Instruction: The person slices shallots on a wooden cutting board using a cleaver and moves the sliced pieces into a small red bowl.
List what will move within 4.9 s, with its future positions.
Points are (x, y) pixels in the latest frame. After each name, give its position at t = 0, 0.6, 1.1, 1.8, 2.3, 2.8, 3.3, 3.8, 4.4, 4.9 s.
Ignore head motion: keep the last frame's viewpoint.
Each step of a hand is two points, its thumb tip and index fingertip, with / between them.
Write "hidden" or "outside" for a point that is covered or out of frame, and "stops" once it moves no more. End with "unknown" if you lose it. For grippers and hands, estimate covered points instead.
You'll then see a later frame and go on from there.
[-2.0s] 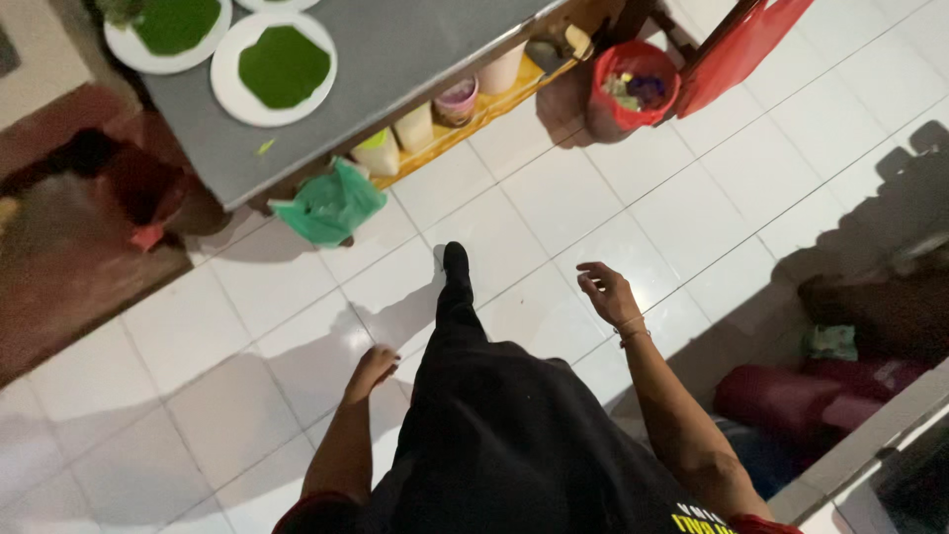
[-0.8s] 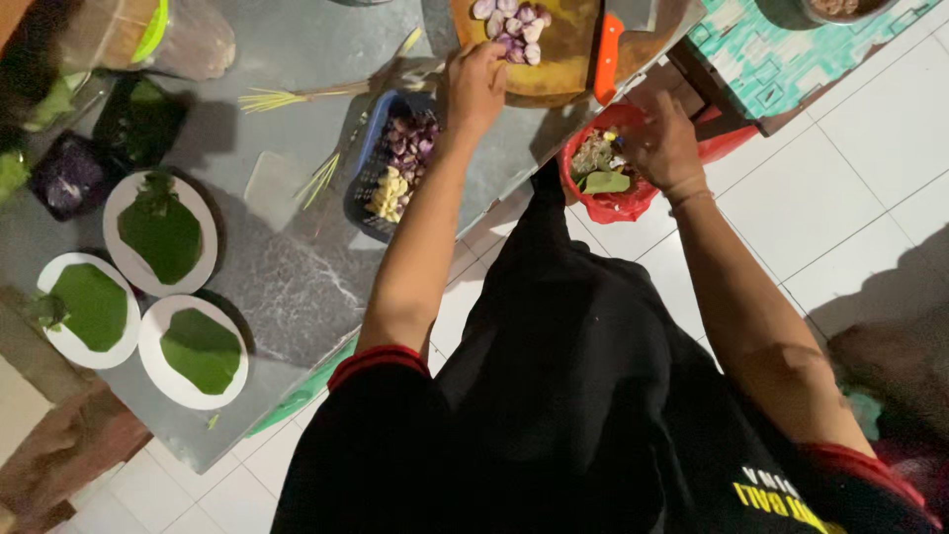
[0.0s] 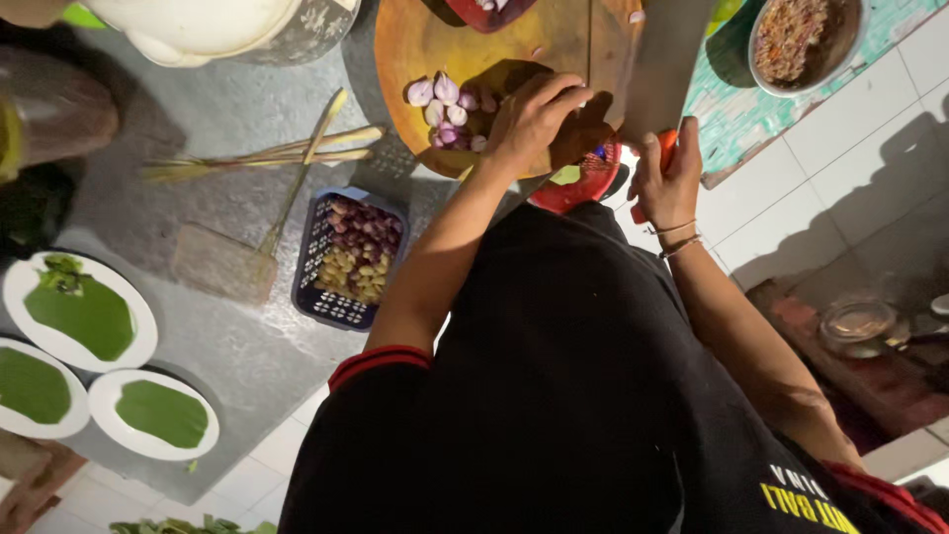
cleaver with orange handle: (663, 82) (576, 88) (569, 90) (557, 98) (571, 97) stops
left hand: (565, 101)/(586, 90) (550, 106)/(553, 95) (526, 126)/(532, 106) (519, 135)/(521, 113) (551, 117)/(559, 103) (553, 116)/(557, 95) (551, 118)/(562, 100) (550, 119)/(560, 102) (543, 118)/(551, 109) (545, 112)/(561, 102)
right hand: (647, 143)/(661, 135) (613, 154)/(599, 105) (557, 173)/(559, 136) (545, 183)/(554, 140) (605, 163)/(598, 127) (607, 152)/(593, 114) (603, 153)/(596, 119) (606, 155)/(594, 114) stops

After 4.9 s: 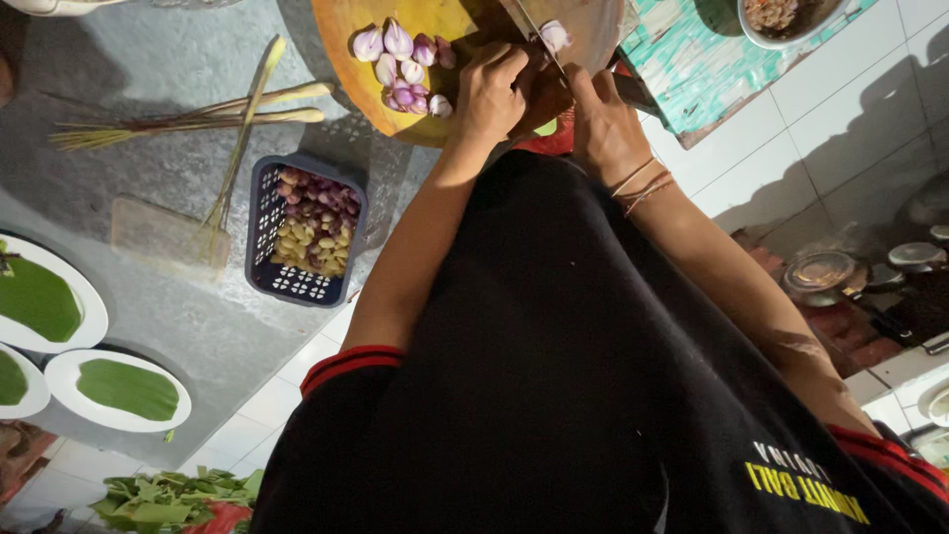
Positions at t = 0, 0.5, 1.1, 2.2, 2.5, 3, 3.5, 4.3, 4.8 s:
cleaver with orange handle: (543, 42) (546, 42) (540, 40) (547, 42) (546, 45) (543, 42) (546, 55) (564, 49) (564, 66)
left hand: (515, 63)/(533, 50) (518, 76)/(529, 54) (526, 72)/(533, 51) (530, 73)/(530, 59) (532, 72)/(533, 56) (525, 75)/(527, 60) (536, 69)/(537, 55) (532, 80)/(523, 81) (471, 67)/(466, 52)

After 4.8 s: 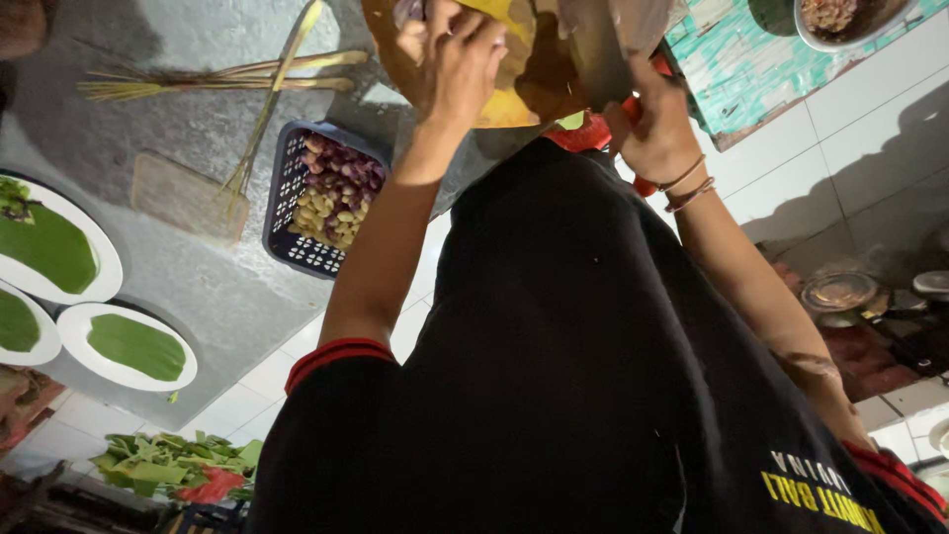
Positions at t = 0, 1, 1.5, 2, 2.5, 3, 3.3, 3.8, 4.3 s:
cleaver with orange handle: (601, 52) (567, 39) (564, 51) (564, 50) (559, 50) (558, 46) (554, 41) (551, 45) (558, 53)
peeled purple shallot: (472, 21) (542, 38) (544, 44) (544, 43) (540, 43) (542, 43) (540, 40) (539, 46) (537, 51)
left hand: (500, 48)/(496, 32) (536, 46)/(542, 33) (540, 53)/(544, 43) (520, 48)/(528, 37) (526, 52)/(531, 48) (526, 47)/(531, 40) (523, 42)/(534, 38) stops
right hand: (615, 108)/(607, 55) (595, 110)/(589, 70) (587, 109)/(585, 70) (594, 112)/(587, 67) (579, 107)/(583, 73) (584, 106)/(583, 59) (582, 98)/(577, 54) (579, 107)/(577, 56) (584, 118)/(581, 74)

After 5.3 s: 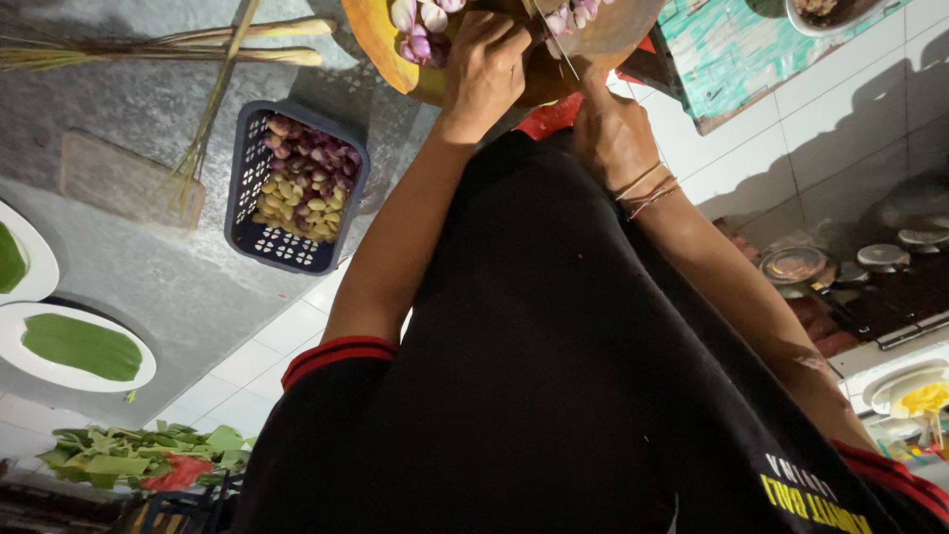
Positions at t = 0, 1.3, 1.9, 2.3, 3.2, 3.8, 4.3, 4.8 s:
cleaver with orange handle: (558, 42) (608, 39) (583, 41) (564, 26) (554, 25) (548, 30) stops
peeled purple shallot: hidden hidden (483, 19) (544, 32) (538, 32) (534, 35) stops
left hand: (514, 40)/(519, 41) (517, 28)/(524, 8) (493, 1)/outside (536, 36)/(536, 23) (524, 40)/(529, 23) (523, 35)/(534, 21) (521, 54)/(532, 42) (518, 50)/(527, 37)
right hand: (590, 114)/(587, 64) (615, 95)/(632, 42) (591, 97)/(598, 50) (577, 97)/(588, 48) (580, 95)/(582, 55) (572, 100)/(574, 63) stops

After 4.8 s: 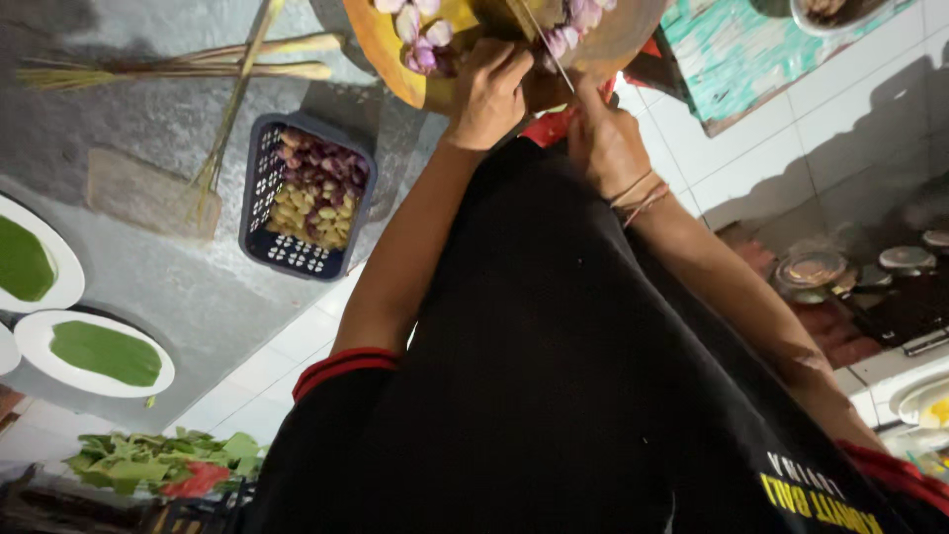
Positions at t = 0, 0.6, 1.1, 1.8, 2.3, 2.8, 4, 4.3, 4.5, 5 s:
cleaver with orange handle: (549, 47) (550, 59) (549, 48) (633, 38) (575, 69) (556, 65) stops
peeled purple shallot: hidden hidden hidden hidden (388, 25) (530, 44) (527, 55) (522, 49) (527, 45) (529, 44)
left hand: (523, 64)/(531, 51) (523, 74)/(527, 64) (524, 66)/(531, 54) (534, 58)/(536, 45) (400, 10)/(397, 3) (503, 54)/(525, 34) (503, 58)/(505, 57) (501, 57)/(504, 54) stops
right hand: (574, 114)/(577, 78) (575, 118)/(573, 77) (573, 110)/(576, 82) (634, 83)/(651, 34) (604, 129)/(599, 102) (581, 127)/(580, 75) (577, 135)/(573, 90) (572, 132)/(575, 82) (570, 121)/(571, 73) (573, 130)/(571, 83)

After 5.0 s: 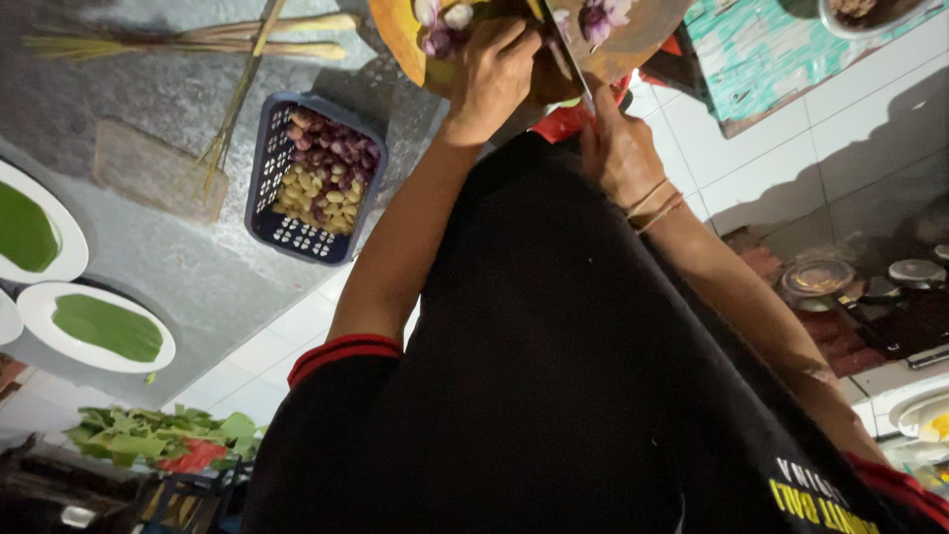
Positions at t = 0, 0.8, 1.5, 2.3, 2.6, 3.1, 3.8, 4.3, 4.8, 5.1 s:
cleaver with orange handle: (568, 59) (646, 37) (613, 46) outside outside outside outside outside (679, 14) outside
pile of sliced shallot pieces: (603, 19) (603, 19) (571, 27) hidden hidden hidden hidden hidden hidden hidden
peeled purple shallot: (547, 36) (553, 17) hidden hidden hidden hidden hidden hidden hidden hidden
left hand: (523, 46)/(528, 41) (544, 38)/(542, 26) (560, 47)/(550, 9) unknown
right hand: (587, 123)/(588, 76) (651, 82)/(668, 34) (626, 101)/(615, 79) outside outside outside (727, 15)/outside (722, 53)/(731, 36) (683, 97)/(687, 57) (676, 62)/(687, 8)

